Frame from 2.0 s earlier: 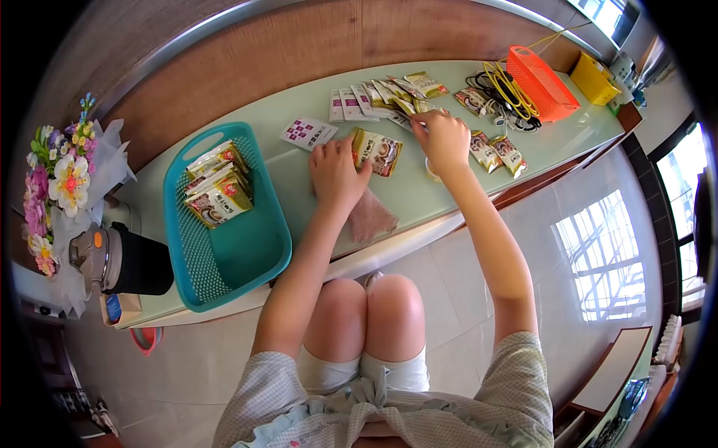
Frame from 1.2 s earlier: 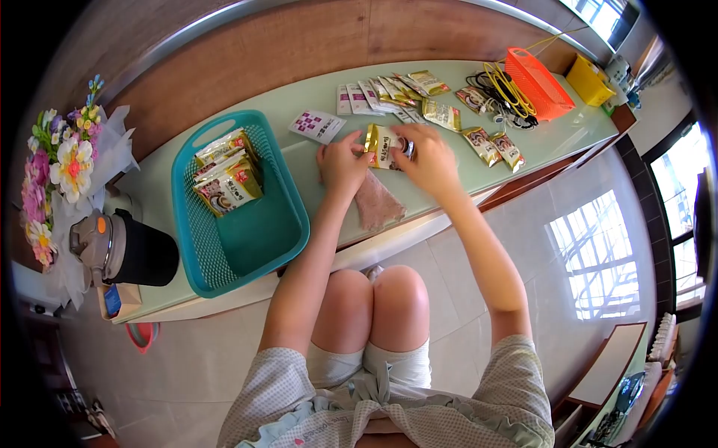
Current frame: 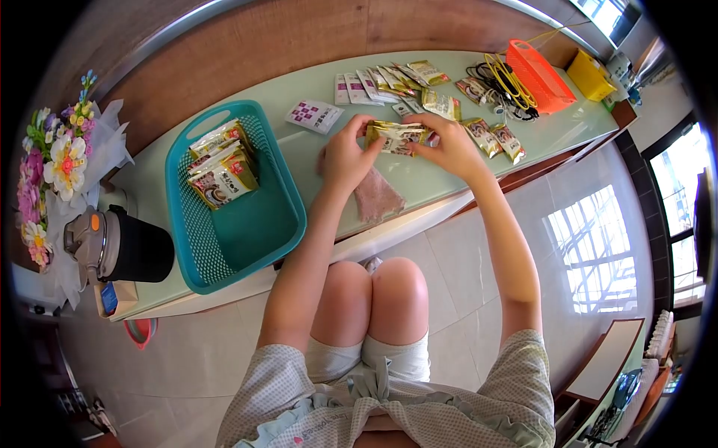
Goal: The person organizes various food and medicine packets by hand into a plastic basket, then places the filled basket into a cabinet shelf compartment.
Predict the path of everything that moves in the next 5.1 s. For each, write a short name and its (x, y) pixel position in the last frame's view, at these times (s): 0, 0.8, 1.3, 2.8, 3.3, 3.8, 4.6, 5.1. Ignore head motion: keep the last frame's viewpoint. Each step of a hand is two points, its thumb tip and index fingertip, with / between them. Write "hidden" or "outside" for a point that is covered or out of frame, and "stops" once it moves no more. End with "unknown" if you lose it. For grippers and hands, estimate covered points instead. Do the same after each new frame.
stack of gold food packets: (396, 138) (420, 199) (371, 221) (224, 198) (224, 195) stops
left hand: (383, 138)/(375, 122) (396, 187)/(397, 179) (333, 221)/(334, 204) (191, 204)/(188, 191) (226, 228)/(222, 223) (387, 226)/(391, 221) (506, 181)/(501, 142) (498, 144)/(464, 122)
right hand: (413, 145)/(408, 120) (436, 204)/(430, 171) (395, 221)/(381, 182) (237, 194)/(219, 173) (255, 195)/(244, 183) (384, 185)/(377, 176) (510, 159)/(522, 138) (495, 146)/(502, 130)

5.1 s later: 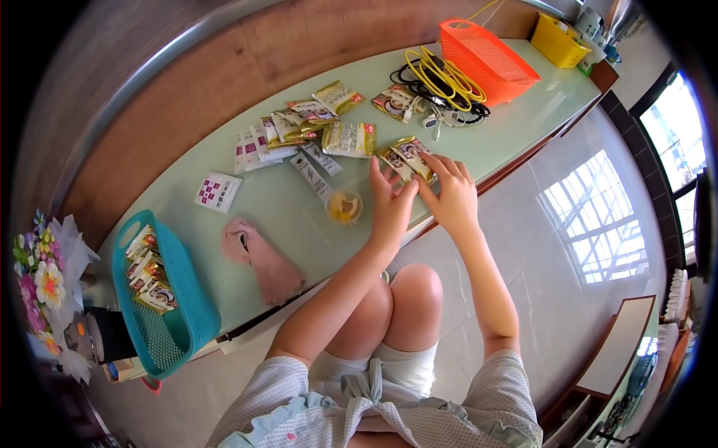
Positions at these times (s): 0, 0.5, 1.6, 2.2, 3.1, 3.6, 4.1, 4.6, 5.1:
pair of gold food packets: (408, 160) (423, 167) (319, 236) (302, 259) (145, 313) (160, 307) stops
left hand: (415, 181)/(376, 156) (417, 192)/(386, 154) (301, 250)/(288, 229) (271, 285)/(257, 268) (137, 330)/(123, 318) (145, 320)/(134, 310) (146, 321)/(133, 308) (160, 344)/(140, 323) (264, 309)/(246, 284)
right hand: (418, 179)/(425, 155) (431, 186)/(434, 164) (333, 248)/(319, 210) (317, 272)/(304, 245) (152, 320)/(137, 301) (165, 308)/(154, 293) (165, 312)/(148, 294) (152, 295)/(148, 289) (262, 264)/(246, 254)

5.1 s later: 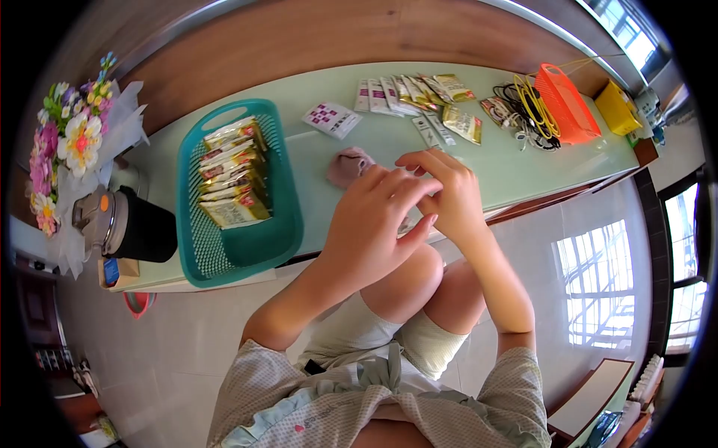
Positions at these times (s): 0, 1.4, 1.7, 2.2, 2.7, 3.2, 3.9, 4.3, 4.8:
bunch of gold food packets: (413, 92) (411, 91) (411, 112) (407, 117) (427, 138) (413, 171) (428, 177) (403, 197) (258, 208)
left hand: (426, 218)/(435, 186) (420, 135)/(399, 100) (416, 117)/(393, 98) (403, 124)/(397, 94) (421, 138)/(430, 107) (412, 188)/(422, 156) (413, 190)/(423, 167) (392, 210)/(389, 171) (239, 223)/(224, 189)
right hand: (411, 185)/(405, 169) (422, 108)/(422, 104) (418, 132)/(421, 128) (418, 146)/(415, 131) (445, 157)/(456, 118) (429, 181)/(437, 149) (434, 189)/(448, 163) (424, 201)/(432, 167) (281, 211)/(295, 175)

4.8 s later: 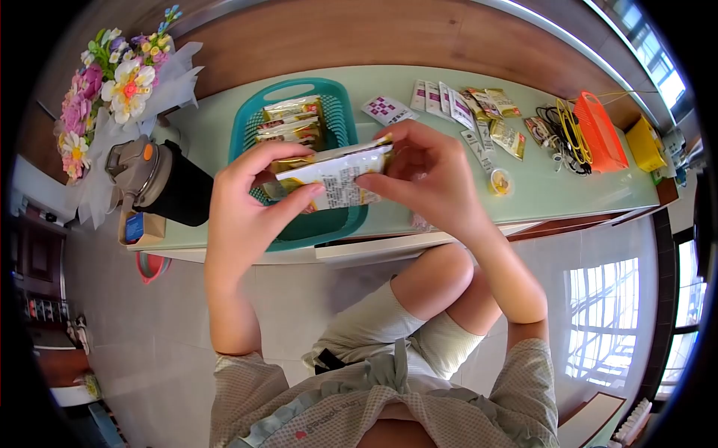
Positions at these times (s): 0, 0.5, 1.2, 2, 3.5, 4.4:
bunch of gold food packets: (332, 178) (284, 191) (289, 195) hidden (294, 195) (294, 195)
small bunch of gold food packets: (484, 103) (484, 103) (484, 103) (484, 103) (481, 101) (493, 124)
left hand: (315, 188)/(306, 152) (261, 200)/(256, 175) (260, 197)/(258, 185) (344, 199)/(339, 186) (478, 144)/(479, 126) (485, 133)/(467, 101)
right hand: (362, 183)/(377, 153) (304, 196)/(301, 171) (302, 195)/(299, 181) (371, 179)/(362, 160) (477, 123)/(487, 105) (523, 132)/(518, 121)

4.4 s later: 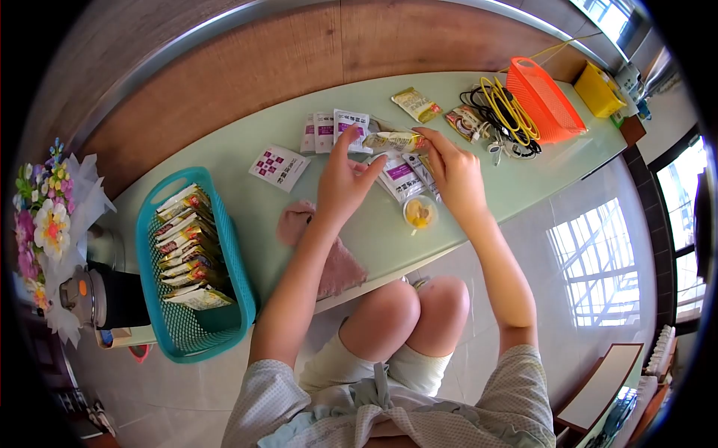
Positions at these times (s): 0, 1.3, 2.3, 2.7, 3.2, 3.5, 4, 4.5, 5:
small bunch of gold food packets: (396, 142) (371, 234) (369, 270) (271, 292) (193, 303) (198, 306) (209, 303) (209, 309) (193, 311)
left hand: (383, 162)/(355, 127) (365, 238)/(360, 219) (340, 299)/(333, 271) (228, 325)/(215, 304) (165, 327)/(153, 317) (165, 328)/(156, 320) (173, 321)/(166, 316) (170, 327)/(159, 313) (230, 331)/(223, 324)
right hand: (428, 147)/(420, 134) (399, 244)/(392, 217) (399, 276)/(395, 247) (301, 308)/(280, 276) (197, 319)/(180, 304) (195, 317)/(187, 305) (209, 307)/(199, 297) (205, 312)/(195, 294) (259, 312)/(265, 306)

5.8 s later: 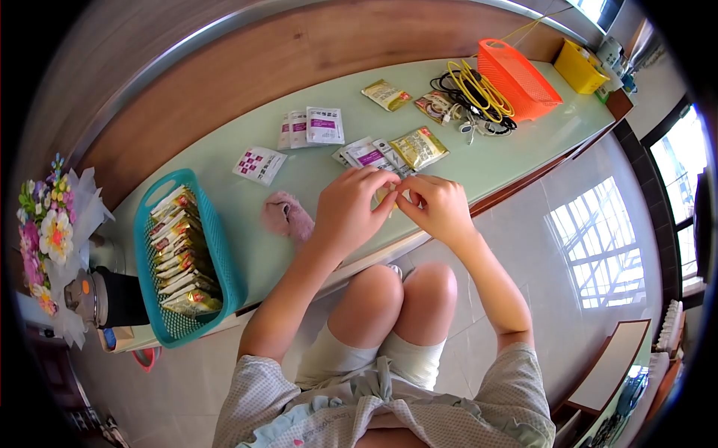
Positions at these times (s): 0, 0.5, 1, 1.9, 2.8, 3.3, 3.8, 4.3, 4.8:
gold food packet: (420, 148) (420, 148) (418, 149) (408, 163) (419, 173) (429, 163) (380, 194) (354, 218) (359, 225)
gold food packet with bowl picture: (434, 106) (434, 106) (428, 102) (413, 154) (424, 170) (439, 166) (386, 196) (359, 219) (363, 226)
left hand: (391, 192)/(394, 181) (391, 152)/(387, 142) (398, 155)/(389, 143) (388, 149)/(384, 148) (414, 171)/(403, 155) (422, 158)/(412, 152) (363, 198)/(357, 186) (337, 225)/(329, 214) (348, 233)/(342, 216)
right hand: (400, 199)/(403, 194) (430, 127)/(429, 117) (421, 111)/(432, 113) (420, 136)/(421, 132) (424, 169)/(435, 143) (440, 170)/(449, 132) (381, 206)/(387, 175) (369, 230)/(369, 199) (368, 237)/(371, 209)

